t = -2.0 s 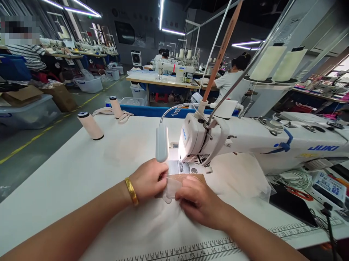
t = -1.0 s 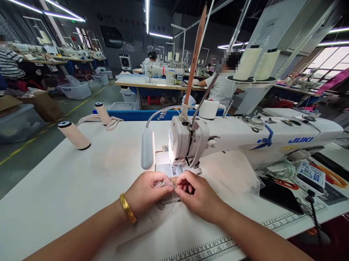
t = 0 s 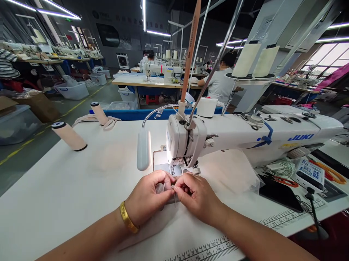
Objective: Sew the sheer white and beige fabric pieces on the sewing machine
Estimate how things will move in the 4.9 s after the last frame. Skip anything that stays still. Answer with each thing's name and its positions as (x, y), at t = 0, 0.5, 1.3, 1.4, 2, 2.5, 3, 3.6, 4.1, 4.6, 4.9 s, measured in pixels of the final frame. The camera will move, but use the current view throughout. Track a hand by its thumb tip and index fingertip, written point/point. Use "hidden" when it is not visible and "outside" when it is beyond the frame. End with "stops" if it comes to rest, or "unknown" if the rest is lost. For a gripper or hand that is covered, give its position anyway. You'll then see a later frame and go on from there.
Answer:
sheer white fabric piece: (167, 204) (166, 206) (170, 201) (172, 200) (173, 200) (171, 201) stops
left hand: (173, 191)/(168, 194) (176, 193)/(174, 189) (166, 181)/(168, 180) (166, 182)/(170, 188) (168, 186)/(175, 190) (167, 180)/(165, 184) (171, 182)/(167, 190) (173, 182)/(166, 194) (173, 183)/(169, 193) (174, 185)/(174, 188) (175, 183)/(173, 191)
right hand: (178, 187)/(181, 193) (178, 189)/(180, 195) (179, 182)/(181, 187) (179, 181)/(180, 185) (182, 182)/(177, 189) (179, 181)/(175, 182) (178, 182)/(177, 187) stops

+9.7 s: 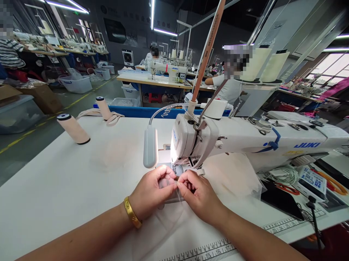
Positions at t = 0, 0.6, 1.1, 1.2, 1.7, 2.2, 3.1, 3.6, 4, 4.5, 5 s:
sheer white fabric piece: (172, 204) (173, 204) (175, 200) (175, 200) (175, 194) (174, 188) (172, 184) (174, 176) (173, 175) (175, 184) (175, 181)
left hand: (176, 186)/(173, 183) (172, 182)/(169, 190) (169, 182)/(172, 191) (171, 184)/(172, 193) (171, 184)/(174, 187) (168, 182)/(174, 182) (178, 208)/(170, 191) (167, 180)/(170, 183) (170, 176)/(171, 184) (168, 188)/(178, 193) (170, 180)/(176, 185)
right hand: (180, 183)/(181, 189) (179, 181)/(181, 187) (180, 178)/(180, 183) (181, 179)/(179, 184) (184, 180)/(177, 182) (184, 179)/(177, 182) (185, 187)/(174, 187) (183, 175)/(179, 180) (183, 173)/(178, 179) (188, 190)/(180, 196) (192, 188)/(179, 190)

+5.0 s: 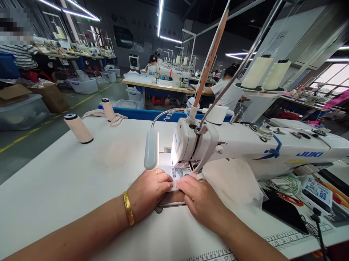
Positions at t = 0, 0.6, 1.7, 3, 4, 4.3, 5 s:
left hand: (169, 184)/(176, 188) (168, 187)/(174, 192) (166, 179)/(173, 185) (172, 196)/(179, 192) (170, 190)/(177, 194) (170, 189)/(177, 191) (169, 183)/(172, 188)
right hand: (191, 192)/(178, 194) (191, 192)/(178, 194) (190, 185)/(177, 182) (192, 190)/(178, 191) (194, 190)/(179, 188) (194, 187)/(179, 182) (187, 187)/(174, 188)

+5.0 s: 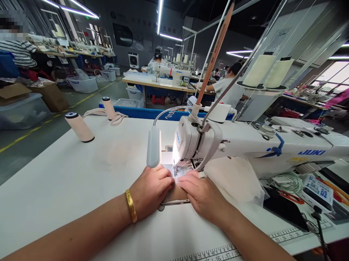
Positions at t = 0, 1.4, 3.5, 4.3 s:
sheer white fabric piece: (177, 176) (170, 173) (91, 151) (95, 155)
left hand: (170, 181)/(174, 186) (174, 148)/(172, 145) (103, 138)/(100, 134) (113, 160)/(111, 141)
right hand: (188, 186)/(176, 186) (191, 182)/(176, 175) (131, 142)/(131, 145) (137, 149)/(133, 139)

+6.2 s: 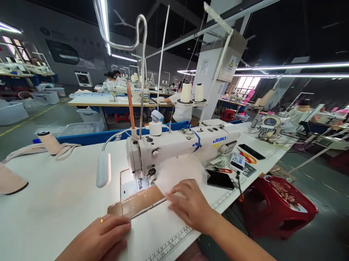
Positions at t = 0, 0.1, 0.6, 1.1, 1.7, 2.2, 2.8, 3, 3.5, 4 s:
sheer white fabric piece: (176, 185) (166, 201) (161, 209) (155, 212) (145, 216) (127, 241) (135, 217) (129, 225) (127, 229) (141, 213)
left hand: (123, 237)/(136, 228) (126, 234)/(138, 226) (142, 234)/(154, 219) (131, 233)/(139, 233) (127, 237)/(134, 243) (134, 226)/(127, 221) (125, 230)/(121, 228) (122, 234)/(122, 233) (128, 212)/(119, 208) (137, 205)/(130, 212)
right hand: (175, 207)/(168, 197) (166, 241)/(157, 223) (173, 195)/(167, 192) (169, 194)/(167, 196) (158, 205)/(157, 206) (136, 247)/(132, 235) (153, 201)/(150, 201) (140, 223)/(137, 219) (147, 221)/(140, 215) (147, 211)/(147, 200)

